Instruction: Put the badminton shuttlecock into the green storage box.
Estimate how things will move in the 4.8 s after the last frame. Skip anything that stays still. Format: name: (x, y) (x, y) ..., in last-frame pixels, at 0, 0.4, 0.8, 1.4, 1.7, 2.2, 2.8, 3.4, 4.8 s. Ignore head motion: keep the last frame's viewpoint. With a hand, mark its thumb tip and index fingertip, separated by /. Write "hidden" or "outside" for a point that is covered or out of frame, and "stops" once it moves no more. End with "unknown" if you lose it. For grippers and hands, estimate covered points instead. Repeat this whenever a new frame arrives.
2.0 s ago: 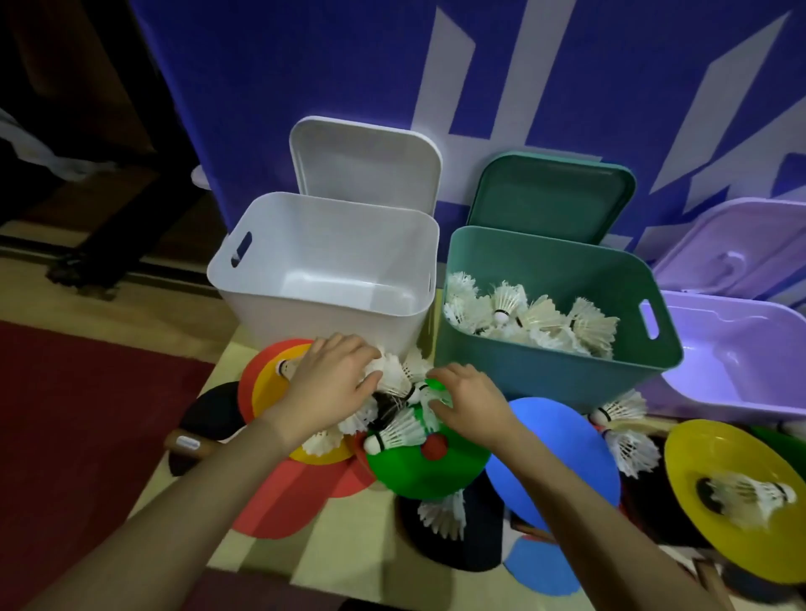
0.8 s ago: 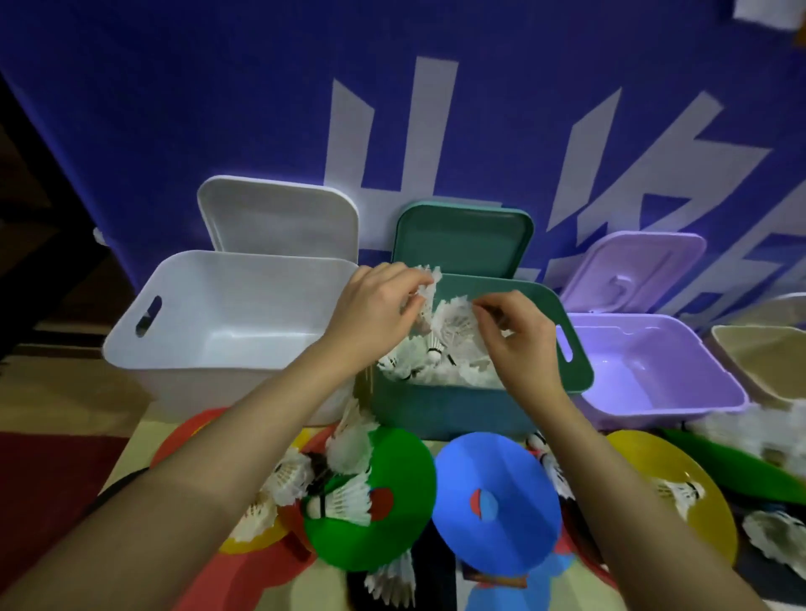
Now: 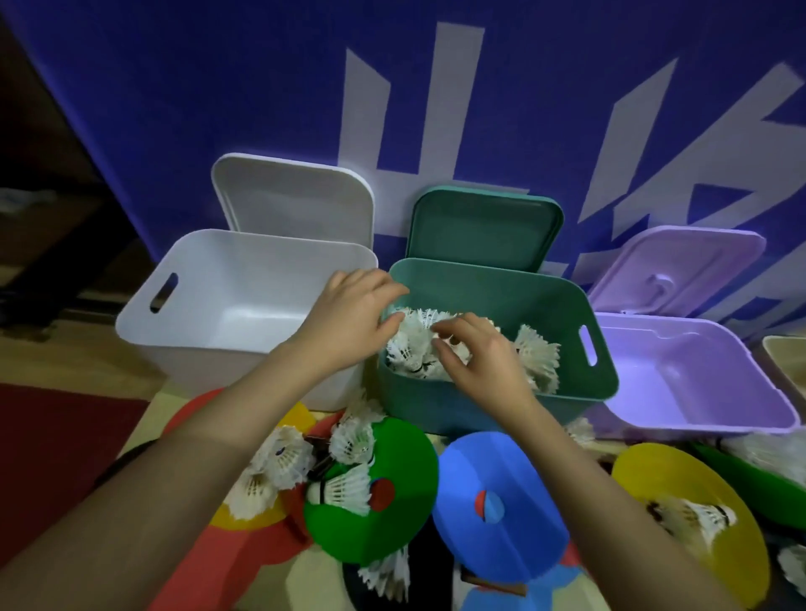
white shuttlecock: (290, 459) (290, 459) (284, 460) (335, 330) (431, 303) (413, 333) hidden hidden hidden
white shuttlecock: (351, 442) (351, 442) (335, 440) (374, 366) (461, 320) (446, 333) hidden hidden hidden
white shuttlecock: hidden hidden hidden (288, 463) (288, 463) (288, 463) (288, 463) (305, 463) (457, 330)
white shuttlecock: (343, 490) (343, 490) (343, 490) (343, 490) (343, 490) (343, 490) (343, 490) (355, 465) (508, 333)
left hand: (402, 308)/(406, 286) (292, 423)/(292, 402) (261, 486)/(253, 454) (331, 348)/(325, 346) (427, 309)/(423, 304) (408, 339)/(408, 326) (291, 458)/(289, 442) (294, 443)/(291, 451) (450, 320)/(450, 293)
right hand: (436, 337)/(432, 331) (350, 469)/(350, 446) (334, 444)/(336, 451) (382, 366)/(377, 350) (474, 317)/(468, 303) (447, 355)/(448, 348) (341, 481)/(355, 430) (370, 466)/(363, 443) (502, 333)/(502, 319)

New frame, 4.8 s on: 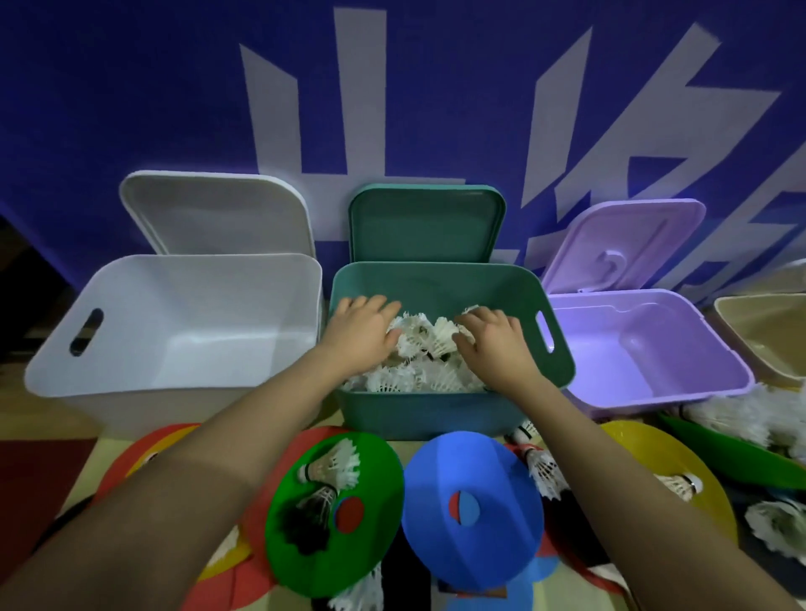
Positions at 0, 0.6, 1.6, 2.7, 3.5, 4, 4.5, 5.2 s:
white shuttlecock: (332, 466) (332, 466) (305, 491) (399, 374) hidden hidden hidden hidden
black shuttlecock: (309, 520) (309, 520) (361, 490) (448, 379) stops
white shuttlecock: hidden (157, 507) (157, 507) (157, 507) (157, 507) (179, 477) (217, 438) (372, 278)
white shuttlecock: hidden hidden hidden hidden (214, 497) (229, 477) (277, 422) (417, 287)
left hand: (400, 324)/(399, 296) (283, 467)/(296, 446) (307, 458)/(313, 450) (393, 361)/(399, 350) (177, 489)/(191, 451) (186, 508)/(180, 504) (217, 428)/(220, 421) (370, 288)/(367, 289)
right hand: (456, 331)/(456, 316) (304, 531)/(331, 489) (371, 460)/(373, 461) (443, 367)/(446, 377) (228, 499)/(240, 469) (238, 489)/(241, 490) (279, 430)/(287, 431) (421, 285)/(423, 287)

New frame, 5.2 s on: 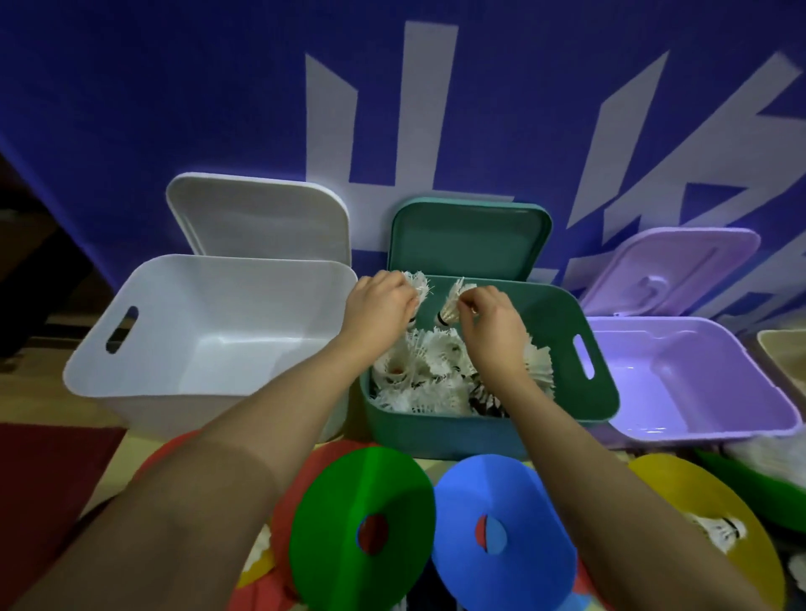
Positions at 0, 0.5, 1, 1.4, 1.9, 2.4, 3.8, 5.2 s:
white shuttlecock: (413, 292) (392, 360) hidden hidden hidden hidden hidden hidden
white shuttlecock: (455, 302) (461, 322) stops
white shuttlecock: (201, 493) (201, 493) (201, 493) (211, 492) (248, 469) (513, 343) hidden hidden
white shuttlecock: (257, 546) (257, 546) (257, 546) (258, 530) (331, 505) (552, 366) hidden hidden
white shuttlecock: outside outside outside outside outside outside outside (509, 371)
white shuttlecock: (582, 507) (582, 507) (582, 507) (582, 507) (582, 507) (582, 507) (574, 509) (562, 382)
left hand: (410, 302)/(406, 302) (383, 328)/(382, 312) (211, 475)/(216, 469) (218, 485)/(217, 474) (253, 478)/(254, 471) (509, 352)/(501, 350) outside/(442, 590) (504, 346)/(489, 355)
right hand: (463, 302)/(463, 305) (413, 339)/(411, 334) (263, 522)/(266, 497) (266, 510)/(261, 510) (342, 486)/(338, 480) (586, 351)/(576, 343) (587, 515)/(573, 485) (586, 368)/(580, 367)

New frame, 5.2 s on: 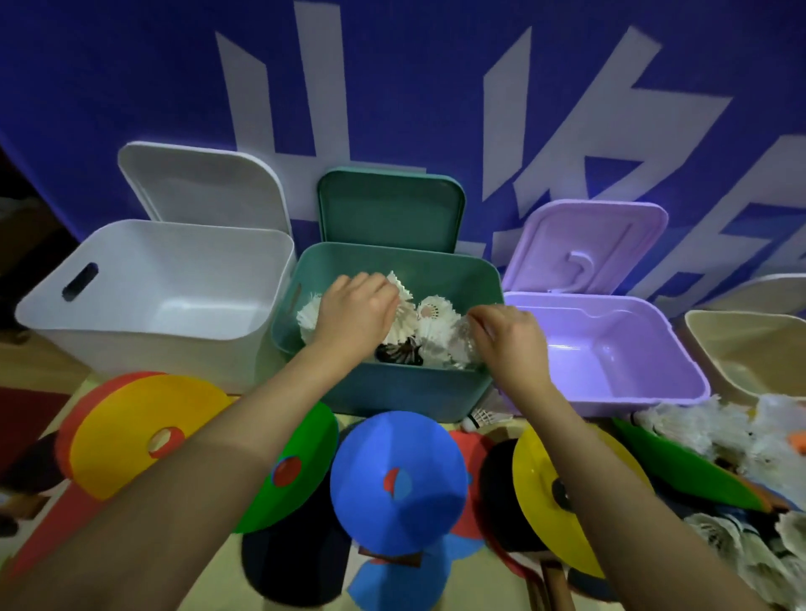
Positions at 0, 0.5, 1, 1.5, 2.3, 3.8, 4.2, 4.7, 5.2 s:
white shuttlecock: (485, 417) (485, 417) (494, 414) (502, 411) (522, 403) hidden hidden hidden hidden
white shuttlecock: (582, 492) (582, 492) (582, 492) (583, 473) (574, 456) hidden hidden hidden hidden
white shuttlecock: (667, 423) (667, 423) (667, 423) (667, 423) (667, 423) (667, 423) (667, 423) (667, 423) (687, 426)
left hand: (391, 297)/(383, 307) (400, 317)/(392, 294) (541, 411)/(521, 408) (509, 423)/(507, 392) (530, 418)/(518, 423) (494, 278)/(493, 269) (661, 370)/(630, 362) (714, 427)/(697, 394) (710, 405)/(703, 409)
right hand: (475, 323)/(473, 324) (477, 338)/(472, 331) (570, 462)/(581, 443) (594, 443)/(594, 455) (591, 424)/(582, 425) (532, 301)/(522, 297) (722, 389)/(700, 380) (785, 455)/(773, 436) (785, 442)/(780, 445)

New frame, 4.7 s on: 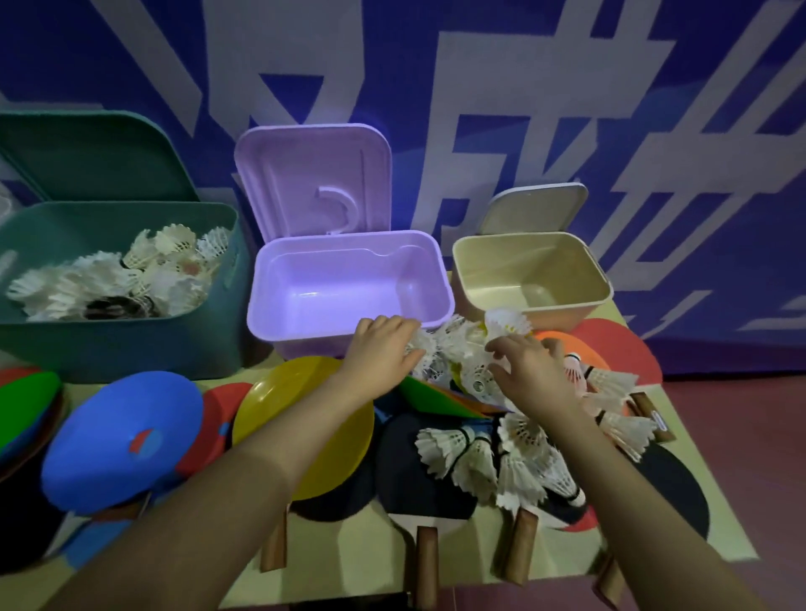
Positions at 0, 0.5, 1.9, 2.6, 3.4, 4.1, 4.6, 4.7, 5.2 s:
white shuttlecock: (421, 346) (411, 348) (71, 298) hidden hidden hidden hidden hidden hidden
white shuttlecock: (486, 375) (470, 375) (117, 299) (143, 294) stops
white shuttlecock: (456, 338) (456, 338) hidden hidden (471, 343) (438, 305) (204, 224) (156, 210) (84, 251)
white plastic shuttlecock: (506, 325) (506, 325) (506, 325) (506, 325) (500, 330) (478, 277) (256, 224) (205, 214) (139, 240)
white shuttlecock: hidden hidden hidden hidden (493, 357) (450, 342) (332, 356) (319, 422) (319, 422)
left hand: (424, 345)/(420, 316) (404, 324)/(403, 329) (50, 292)/(50, 275) (209, 252)/(216, 244) (468, 362)/(474, 323) (429, 319)/(423, 321) (195, 247)/(195, 248) (146, 233)/(147, 233) (95, 243)/(95, 221)
right hand: (493, 363)/(489, 347) (467, 350)/(469, 353) (86, 306)/(117, 266) (271, 260)/(271, 248) (510, 340)/(508, 343) (478, 292)/(469, 284) (263, 228)/(260, 231) (211, 214)/(211, 215) (145, 235)/(149, 223)

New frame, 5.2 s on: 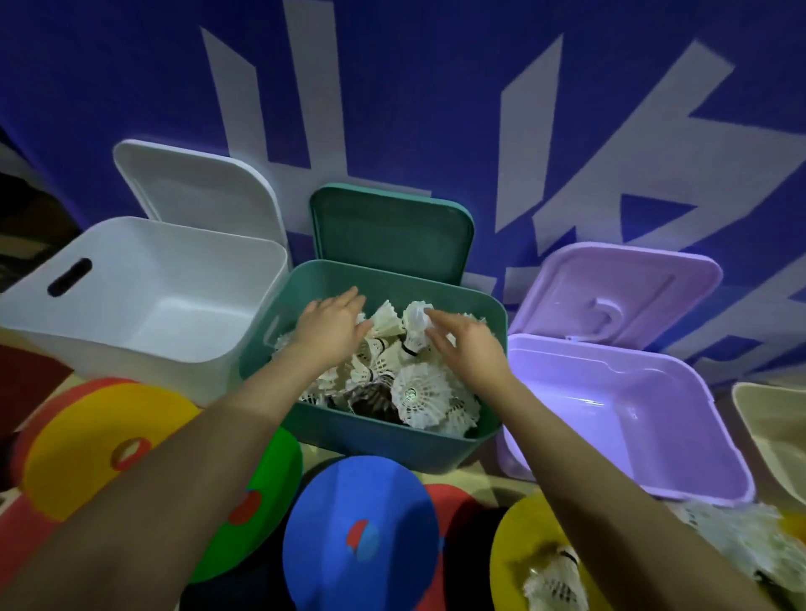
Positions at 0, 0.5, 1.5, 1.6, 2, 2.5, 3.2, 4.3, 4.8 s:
white plastic shuttlecock: (417, 325) (418, 331) (419, 342) (419, 342) (419, 342) (419, 342) hidden hidden hidden
white shuttlecock: (557, 582) (557, 582) (557, 582) (566, 599) (562, 585) (600, 509) (353, 358) hidden hidden
white shuttlecock: (715, 539) (715, 539) (715, 539) (715, 539) (704, 538) (727, 528) (421, 372) hidden hidden
left hand: (369, 317)/(364, 289) (449, 330)/(444, 301) outside/(579, 564) (622, 605)/(588, 575) (570, 587)/(581, 590) (638, 488)/(621, 487) (347, 364)/(343, 368) (549, 370)/(518, 358) outside/(795, 553)
right hand: (430, 325)/(427, 308) (495, 361)/(489, 345) (725, 532)/(737, 503) (721, 522)/(722, 496) (736, 531)/(727, 520) (763, 496)/(734, 479) (448, 372)/(429, 355) (585, 409)/(567, 385) outside

